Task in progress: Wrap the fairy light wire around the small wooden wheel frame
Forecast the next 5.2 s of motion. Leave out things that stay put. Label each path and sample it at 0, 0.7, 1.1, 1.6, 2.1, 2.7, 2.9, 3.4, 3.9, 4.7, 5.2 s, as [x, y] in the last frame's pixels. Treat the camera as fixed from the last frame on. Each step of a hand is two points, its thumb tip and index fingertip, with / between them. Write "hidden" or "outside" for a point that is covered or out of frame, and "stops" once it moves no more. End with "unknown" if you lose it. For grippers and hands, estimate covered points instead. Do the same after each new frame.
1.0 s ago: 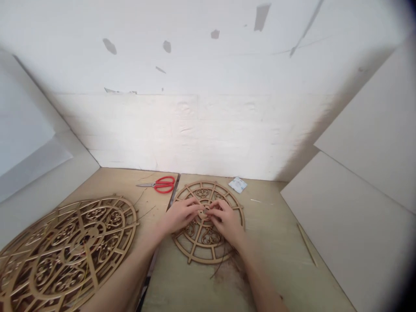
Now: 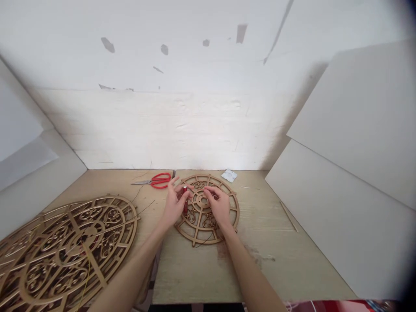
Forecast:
small red tube with silver cap: [185, 199] [189, 200] [192, 200] [191, 202] [189, 211] [184, 198] [188, 201] [184, 200] [183, 199] hidden hidden
thin gold wire: [213, 230] [211, 238] [211, 235] [212, 235] [212, 235] [212, 235] [212, 236] [216, 232] [216, 227] [211, 224] [208, 195]
left hand: [189, 190]/[181, 179] [190, 190]/[195, 188] [195, 196]/[199, 188] [195, 196]/[196, 192] [195, 195]/[196, 195] [195, 196]/[194, 190] [198, 202]/[201, 193] [196, 198]/[197, 199] [195, 197]/[195, 197] [195, 206]/[198, 211] [200, 202]/[201, 208]
right hand: [205, 189]/[203, 189] [202, 190]/[200, 192] [200, 191]/[198, 193] [198, 193]/[196, 196] [201, 191]/[201, 188] [206, 190]/[202, 185] [205, 191]/[200, 188] [209, 192]/[207, 189] [210, 201]/[209, 203] [199, 205]/[191, 204] [212, 187]/[209, 187]

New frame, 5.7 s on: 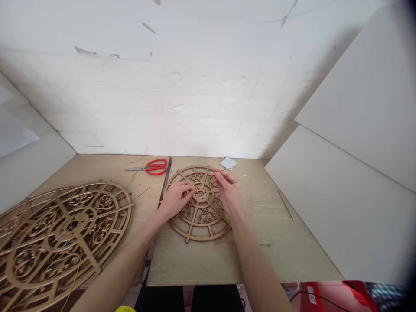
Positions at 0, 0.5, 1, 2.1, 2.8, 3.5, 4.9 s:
thin gold wire: [208, 183] [210, 180] [218, 179] [222, 221] hidden hidden hidden
left hand: [196, 190]/[197, 195] [198, 191]/[199, 194] [195, 187]/[197, 190] [191, 180]/[187, 177] [196, 186]/[195, 177] [197, 188]/[198, 179] [193, 182]/[193, 177]
right hand: [215, 172]/[215, 173] [218, 172]/[216, 173] [227, 169]/[226, 169] [206, 176]/[203, 175] [199, 183]/[195, 181] stops

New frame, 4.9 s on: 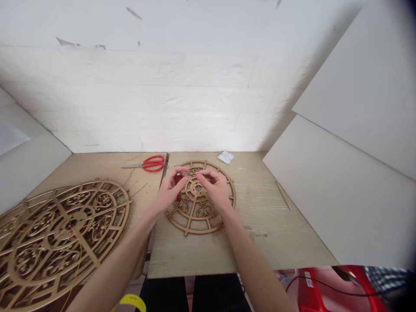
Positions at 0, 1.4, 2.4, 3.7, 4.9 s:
small red tube with silver cap: [178, 187] hidden [185, 193] [174, 184] [170, 181]
left hand: [190, 177]/[190, 172] [187, 179]/[187, 178] [194, 183]/[194, 175] [173, 167]/[168, 170] [163, 168]/[161, 171]
right hand: [197, 174]/[196, 176] [195, 177]/[196, 181] [193, 178]/[192, 180] [210, 179]/[204, 181] [201, 188]/[193, 190]

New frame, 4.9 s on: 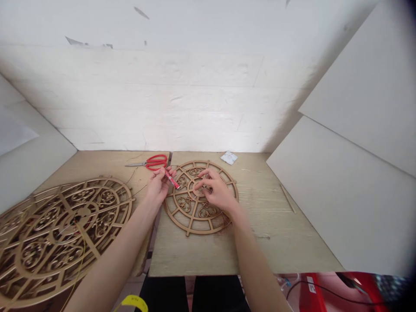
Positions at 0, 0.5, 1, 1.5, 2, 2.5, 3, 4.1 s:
thin gold wire: [218, 211] [196, 182] [188, 185] [184, 189] [186, 188] [186, 188] [186, 190] [208, 191]
right hand: [204, 188]/[195, 190] [199, 176]/[198, 178] [189, 183]/[190, 185] [185, 189]/[185, 192] [185, 188]/[185, 190] [186, 189]/[179, 187] [187, 189]/[179, 188] [213, 187]/[204, 182]

